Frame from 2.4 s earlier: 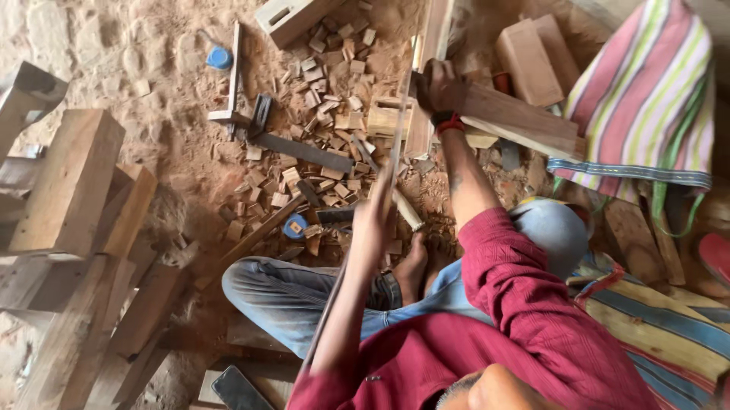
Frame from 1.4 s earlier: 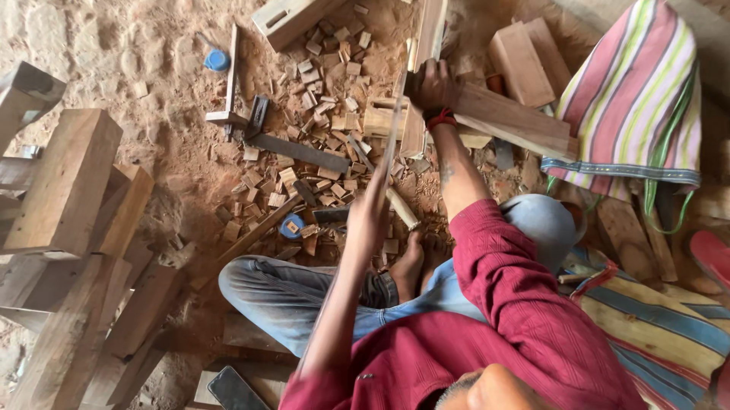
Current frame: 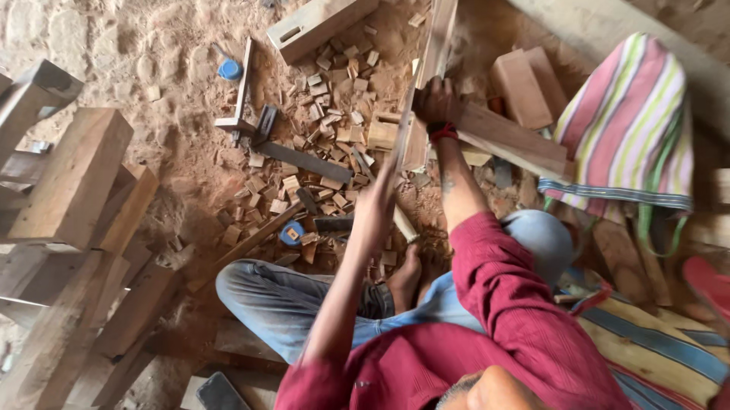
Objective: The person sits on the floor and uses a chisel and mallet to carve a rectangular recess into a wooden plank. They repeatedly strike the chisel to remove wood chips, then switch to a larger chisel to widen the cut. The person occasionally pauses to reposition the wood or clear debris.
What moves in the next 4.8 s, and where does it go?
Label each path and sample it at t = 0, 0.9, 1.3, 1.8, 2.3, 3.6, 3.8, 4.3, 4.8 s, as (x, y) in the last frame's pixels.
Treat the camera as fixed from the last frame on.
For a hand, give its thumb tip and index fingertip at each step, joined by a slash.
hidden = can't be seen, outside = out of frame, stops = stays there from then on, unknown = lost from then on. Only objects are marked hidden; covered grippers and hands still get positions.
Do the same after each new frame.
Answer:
hand saw with wooden handle: (399, 142) (379, 204) (408, 98) (382, 179) (377, 195) (406, 98) (375, 176) (383, 201) (396, 155)
brown wooden plank with tenon end: (500, 137) (499, 136) (500, 137) (495, 136) (496, 138) (494, 142) stops
left hand: (392, 188)/(390, 150) (362, 296)/(357, 267) (403, 139)/(399, 106) (368, 257)/(364, 228) (360, 280)/(354, 252) (399, 139)/(398, 105) (364, 247)/(357, 214) (366, 295)/(360, 261) (390, 218)/(381, 183)
right hand: (422, 84)/(431, 82) (423, 92)/(427, 89) (421, 89)/(429, 87) (420, 94)/(425, 90) (420, 96)/(425, 91) (418, 87)/(425, 82) (421, 87)/(428, 82) (414, 103)/(419, 93) (414, 101)/(419, 97)

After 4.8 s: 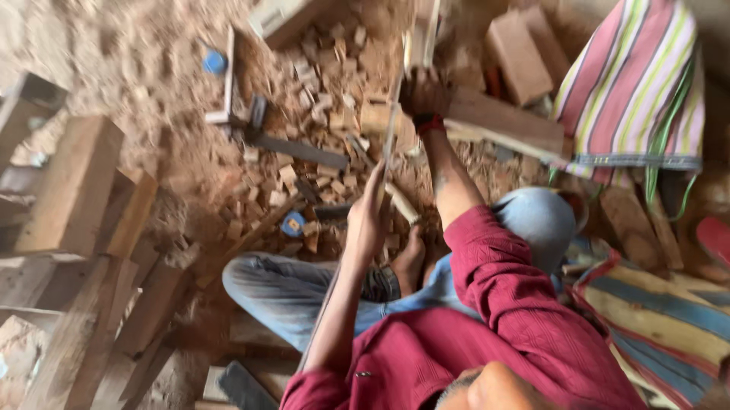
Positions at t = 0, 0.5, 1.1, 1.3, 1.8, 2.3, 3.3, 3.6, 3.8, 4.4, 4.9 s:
hand saw with wooden handle: (390, 134) (400, 85) (386, 154) (404, 66) (377, 175) (374, 194) (394, 119) (388, 142) (371, 216) (373, 195) (398, 97)
left hand: (389, 199)/(376, 165) (403, 135)/(388, 97) (377, 227)/(373, 193) (407, 118)/(395, 84) (366, 253)/(362, 220) (363, 291)/(356, 264) (389, 173)/(381, 134) (381, 206)/(377, 169) (359, 311)/(352, 283) (359, 289)/(354, 261) (391, 151)/(384, 117)
right hand: (407, 75)/(412, 70) (409, 74)/(412, 70) (409, 60)/(415, 61) (409, 74)/(417, 71) (406, 70)/(411, 68) (406, 72)/(416, 60) (405, 77)/(410, 72) (413, 59)/(425, 53) (408, 73)/(411, 73) (409, 73)/(413, 73) (409, 72)/(413, 66)

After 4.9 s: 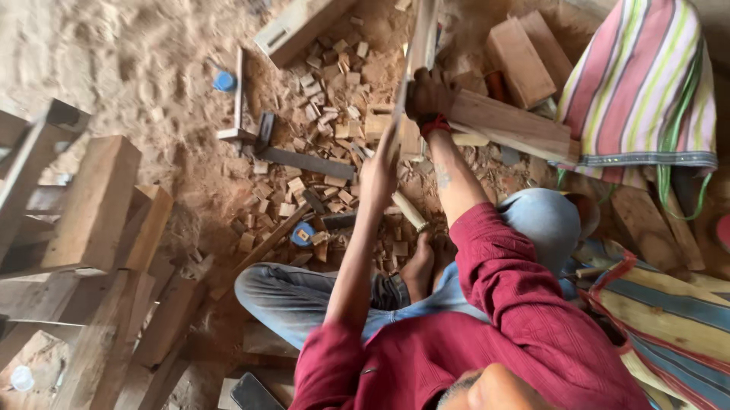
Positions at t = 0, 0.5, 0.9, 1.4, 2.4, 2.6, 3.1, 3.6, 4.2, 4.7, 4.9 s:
hand saw with wooden handle: (400, 105) (389, 201) (410, 69) (397, 160) (398, 127) (389, 189) (398, 136) (409, 77) (404, 94) (395, 178) (409, 89)
left hand: (396, 158)/(387, 125) (387, 294)/(377, 258) (413, 114)/(404, 80) (407, 227)/(392, 194) (402, 181)/(392, 142) (387, 286)/(376, 251) (401, 203)/(387, 163) (412, 129)/(401, 92) (404, 151)/(395, 116) (389, 254)/(382, 223) (403, 147)/(397, 110)
right hand: (411, 80)/(416, 75) (420, 79)/(425, 80) (418, 67)/(422, 68) (420, 65)/(430, 62) (420, 77)/(422, 72) (421, 70)/(423, 72) (418, 68)/(420, 66) (413, 77)/(420, 62) (416, 68)/(421, 62) (415, 71)/(419, 71) (415, 70)/(415, 66)

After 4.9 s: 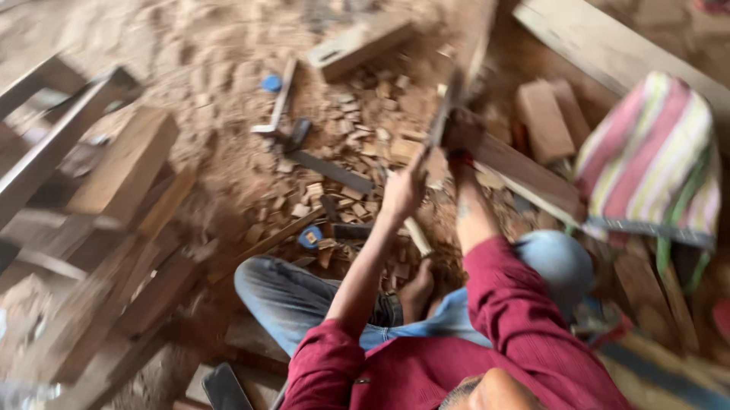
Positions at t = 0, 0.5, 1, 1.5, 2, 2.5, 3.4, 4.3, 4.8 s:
hand saw with wooden handle: (439, 123) (407, 193) (399, 218) (419, 165) (435, 124) (344, 175) (360, 216) (350, 219) (336, 215)
brown wooden plank with tenon end: (516, 171) (512, 175) (516, 171) (517, 171) (520, 173) (514, 171) (514, 162) (610, 45) (523, 147)
left hand: (422, 175)/(425, 140) (394, 252)/(393, 218) (379, 296)/(380, 264) (406, 233)/(406, 194) (427, 183)/(421, 147) (351, 254)/(334, 229) (366, 285)/(347, 261) (360, 281)/(338, 260) (348, 296)/(328, 275)
right hand: (445, 111)/(446, 108) (442, 117)/(447, 115) (444, 110)/(448, 113) (447, 110)/(450, 109) (449, 109)/(454, 106) (460, 103)/(460, 102) (545, 167)/(540, 175) (639, 1)/(644, 7) (491, 121)/(509, 122)

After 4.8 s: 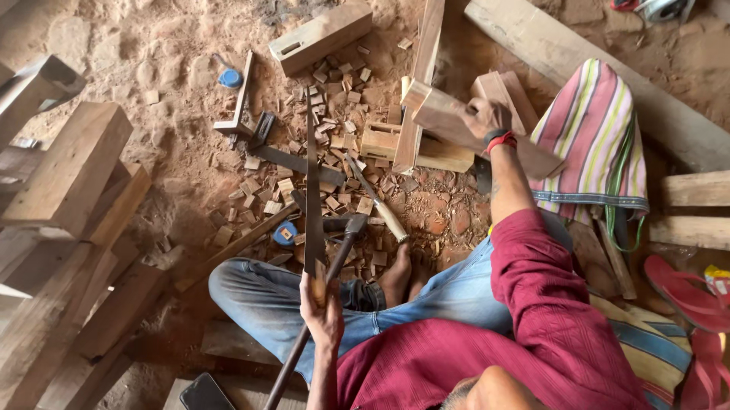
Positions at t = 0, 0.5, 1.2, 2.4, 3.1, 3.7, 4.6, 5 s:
hand saw with wooden handle: (313, 205) (356, 198) (43, 380) (414, 127) (421, 124) (412, 152) (402, 141) (417, 135)
brown wooden plank with tenon end: (481, 131) (482, 152) (483, 150) (484, 156) (484, 158) stops
left hand: (332, 284)/(309, 265) (361, 264)/(343, 236) (236, 320)/(236, 321) (399, 182)/(394, 154) (408, 185)/(404, 153) (388, 225)/(390, 189) (386, 205)/(378, 172) (405, 198)/(404, 161)
right hand: (451, 108)/(467, 109) (409, 127)/(416, 97) (412, 119)/(419, 92) (422, 118)/(419, 102) (427, 123)/(425, 105) (431, 119)/(425, 103) (433, 124)/(426, 105) (437, 124)/(431, 106)

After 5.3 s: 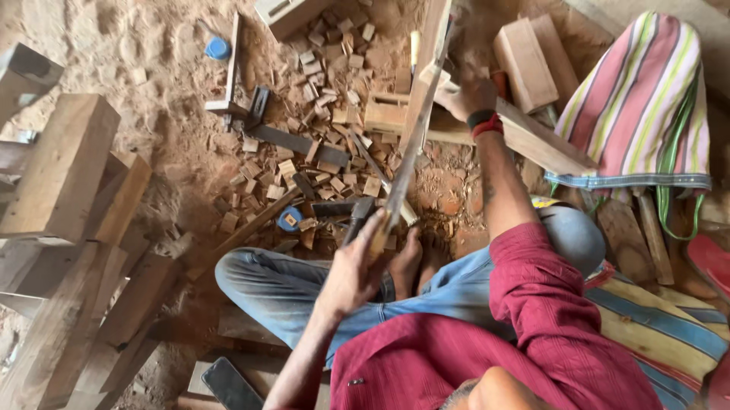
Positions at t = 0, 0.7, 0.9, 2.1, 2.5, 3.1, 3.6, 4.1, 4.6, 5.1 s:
hand saw with wooden handle: (411, 154) (404, 167) (404, 160) (393, 181) (428, 79) (441, 58) (426, 96) (430, 74) stops
left hand: (386, 258)/(381, 211) (376, 260)/(380, 227) (379, 250)/(382, 218) (367, 275)/(365, 247) (410, 138)/(411, 104) (430, 123)/(429, 83) (406, 181)/(402, 140) (414, 152)/(412, 116) stops
right hand: (451, 78)/(455, 48) (451, 82)/(454, 69) (450, 74)/(450, 68) (448, 74)/(447, 70) (446, 75)/(446, 69) (449, 67)/(451, 56) (449, 61)/(451, 45) (440, 62)/(448, 50) (440, 68)/(448, 58) (442, 67)/(448, 57)

